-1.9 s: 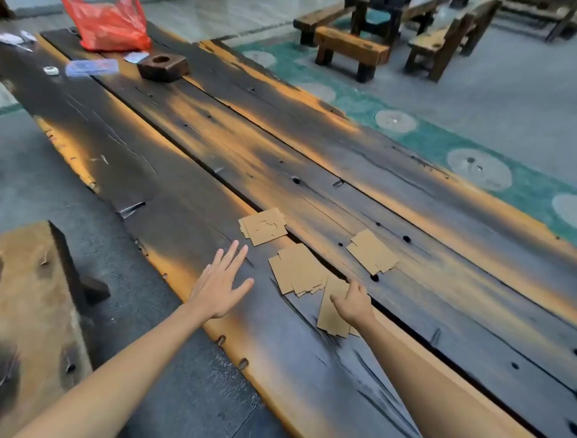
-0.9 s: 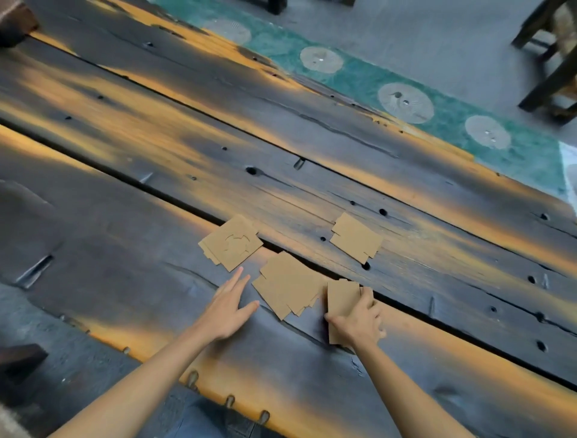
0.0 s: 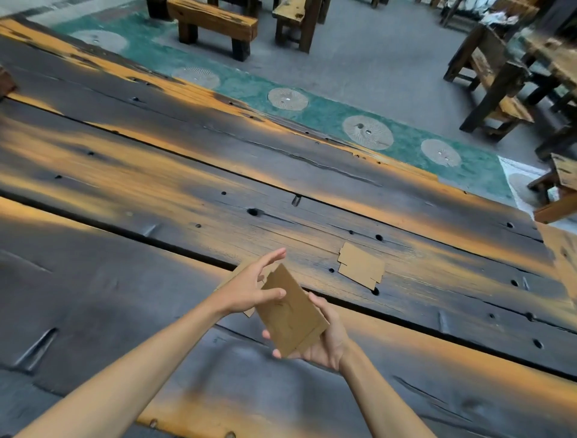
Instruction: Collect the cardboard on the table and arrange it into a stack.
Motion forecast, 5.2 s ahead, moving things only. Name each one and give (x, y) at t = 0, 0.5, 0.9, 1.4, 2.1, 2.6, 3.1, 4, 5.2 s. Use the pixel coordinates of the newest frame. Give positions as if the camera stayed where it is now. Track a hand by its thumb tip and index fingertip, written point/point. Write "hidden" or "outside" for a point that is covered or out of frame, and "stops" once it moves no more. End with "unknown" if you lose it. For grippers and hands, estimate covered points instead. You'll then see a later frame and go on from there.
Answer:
brown die-cut cardboard piece: (290, 312) (267, 303) (246, 312) (197, 278) (220, 273) (256, 300) (266, 312) (246, 313) (271, 296)
brown die-cut cardboard piece: (242, 274) (242, 274) (242, 274) (247, 287) (273, 270) (264, 294) (269, 310) (246, 312) hidden
brown die-cut cardboard piece: (309, 324) (309, 324) (309, 324) (309, 324) (309, 324) (309, 324) (309, 324) (302, 321) (281, 293)
left hand: (286, 293)/(287, 253) (252, 290)/(249, 287) (236, 297)/(235, 296) (181, 276)/(185, 274) (199, 273)/(209, 271) (240, 289)/(251, 289) (250, 303)/(259, 302) (228, 309)/(234, 308) (260, 302)/(266, 295)
right hand: (298, 295)/(270, 305) (298, 283)/(282, 293) (267, 294)/(267, 291) (251, 280)/(279, 282) (289, 262)/(293, 256) (277, 280)/(284, 266) (292, 293)/(293, 291) (319, 332)/(331, 320) (270, 317)/(274, 322)

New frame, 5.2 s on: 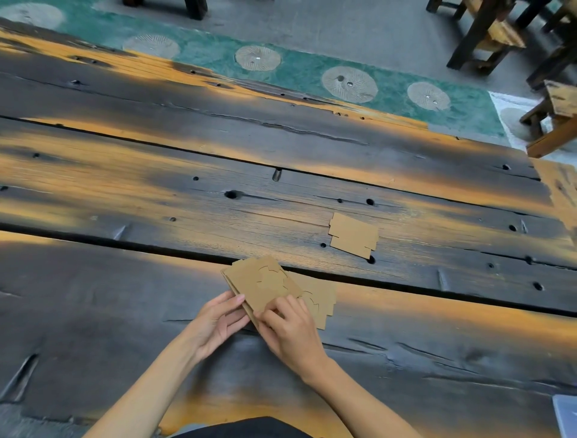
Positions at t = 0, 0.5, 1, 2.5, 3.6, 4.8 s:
brown die-cut cardboard piece: (257, 289) (256, 292) (249, 297) (237, 292) (301, 325) (313, 264)
brown die-cut cardboard piece: (266, 284) (264, 288) (251, 293) (238, 287) hidden hidden
brown die-cut cardboard piece: (314, 299) (314, 299) (304, 294) (307, 276) (309, 320) (322, 254)
left hand: (245, 297)/(253, 286) (248, 299)/(258, 293) (237, 306)/(243, 296) (223, 296)/(224, 287) (286, 321)/(287, 302) (299, 270)/(297, 262)
right hand: (258, 313)/(263, 316) (250, 317)/(256, 315) (296, 300)/(296, 289) (328, 282)/(331, 270) (300, 278)/(296, 273) (354, 244)/(371, 214)

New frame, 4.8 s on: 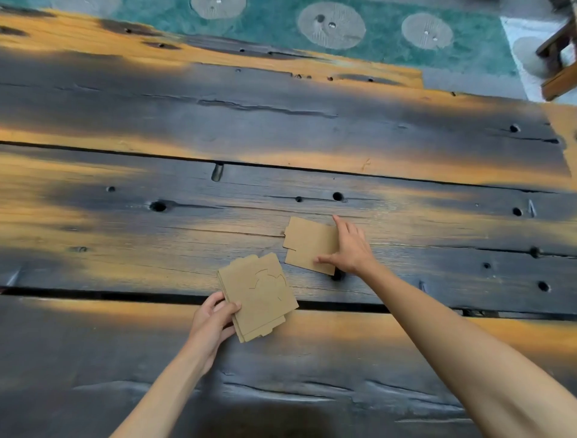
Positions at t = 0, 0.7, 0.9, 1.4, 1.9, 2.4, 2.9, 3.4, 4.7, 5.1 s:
brown die-cut cardboard piece: (258, 295) (258, 270) (256, 271) (253, 287) (251, 294) (288, 317) (326, 335) (327, 373) (329, 384) (343, 390)
brown die-cut cardboard piece: (259, 294) (259, 269) (257, 270) hidden hidden hidden hidden hidden hidden hidden
brown die-cut cardboard piece: (311, 245) (314, 235) (311, 233) (270, 275) (270, 288) (299, 318) (333, 344) hidden hidden hidden
left hand: (238, 307)/(237, 295) (244, 281)/(244, 267) (244, 283)/(243, 269) (257, 303)/(250, 281) (252, 315)/(252, 286) (283, 330)/(272, 311) (307, 365)/(286, 325) (303, 388)/(297, 355) (301, 397)/(296, 389) (314, 408)/(308, 391)
right hand: (313, 260)/(337, 216) (326, 241)/(325, 236) (322, 248)/(317, 234) (288, 303)/(272, 273) (285, 325)/(268, 288) (318, 341)/(329, 297) (354, 357)/(358, 334) (356, 382)/(364, 377) (364, 387)/(359, 378) (380, 391)/(375, 382)

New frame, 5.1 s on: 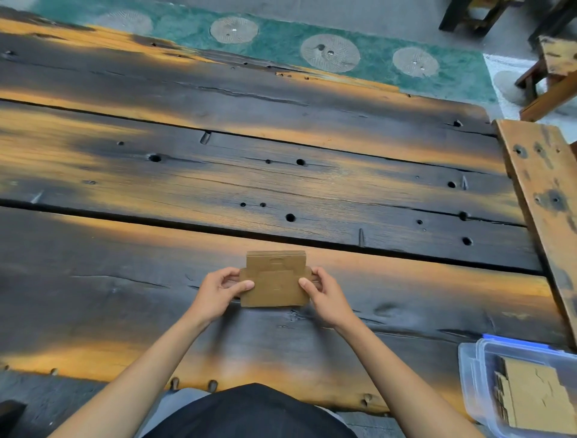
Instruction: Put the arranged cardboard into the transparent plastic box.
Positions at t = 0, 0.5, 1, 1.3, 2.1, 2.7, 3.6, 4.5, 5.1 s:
brown die-cut cardboard piece: (275, 279) (293, 311) (338, 388) (394, 427) outside outside outside (570, 408) (559, 414)
left hand: (250, 286)/(248, 278) (269, 301)/(271, 294) (306, 358)/(313, 352) (352, 382)/(358, 377) (515, 423)/(510, 413) (526, 398)/(518, 396) (523, 396)/(505, 381) (531, 397)/(522, 369) (498, 374)/(511, 358)
right hand: (304, 282)/(302, 278) (326, 307)/(323, 301) (371, 387)/(370, 374) (420, 429)/(417, 410) outside outside outside (549, 385)/(536, 361) (558, 398)/(536, 370)

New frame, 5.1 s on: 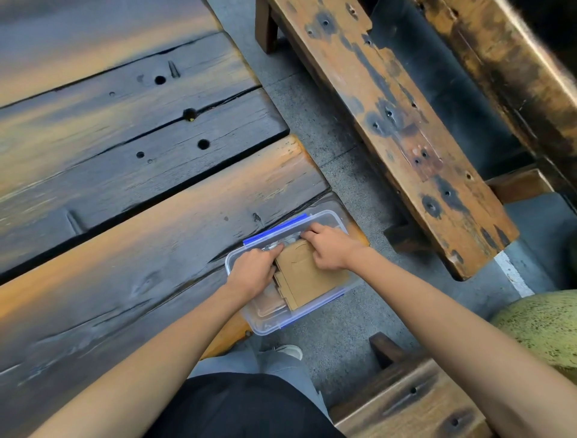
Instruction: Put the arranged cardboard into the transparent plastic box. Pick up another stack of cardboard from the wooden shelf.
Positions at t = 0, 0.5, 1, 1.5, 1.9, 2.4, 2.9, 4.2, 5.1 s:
brown die-cut cardboard piece: (307, 274) (308, 278) (321, 291) (367, 350) (367, 350) hidden hidden hidden hidden
left hand: (272, 263)/(282, 238) (271, 262)/(282, 248) (284, 260)/(293, 239) (395, 302)/(407, 257) (509, 386)/(532, 342) outside outside unknown
right hand: (317, 250)/(305, 233) (319, 257)/(308, 237) (340, 247)/(336, 230) (447, 304)/(471, 273) (554, 415)/outside outside outside unknown

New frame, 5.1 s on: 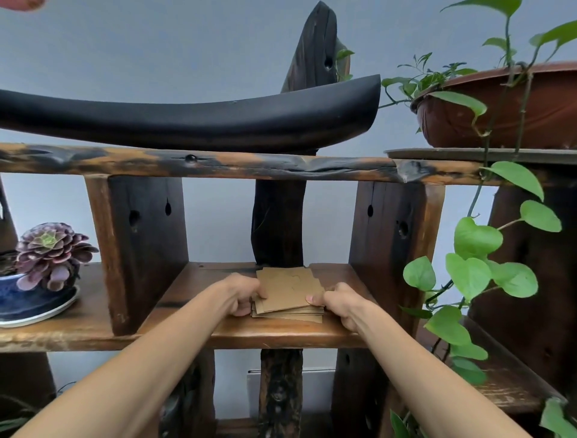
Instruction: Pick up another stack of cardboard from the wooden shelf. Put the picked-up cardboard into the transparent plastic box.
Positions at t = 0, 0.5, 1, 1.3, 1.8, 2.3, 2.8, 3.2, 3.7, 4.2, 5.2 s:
thick stack of brown cardboard: (288, 293) (288, 292) (297, 288) (293, 295) (290, 294) (285, 293) (247, 303) (172, 356) outside outside hidden
left hand: (264, 300)/(257, 295) (265, 302)/(263, 294) (268, 301)/(266, 273) (274, 308)/(265, 274) (265, 305)/(251, 269) (251, 303)/(251, 277) (211, 319)/(210, 294) (119, 393)/(126, 363) outside outside unknown
right hand: (304, 300)/(323, 295) (305, 305)/(313, 298) (307, 313)/(329, 278) (297, 312)/(322, 264) (306, 304)/(319, 269) (305, 306)/(317, 276) (271, 315)/(280, 287) (199, 370)/(206, 337) outside outside unknown

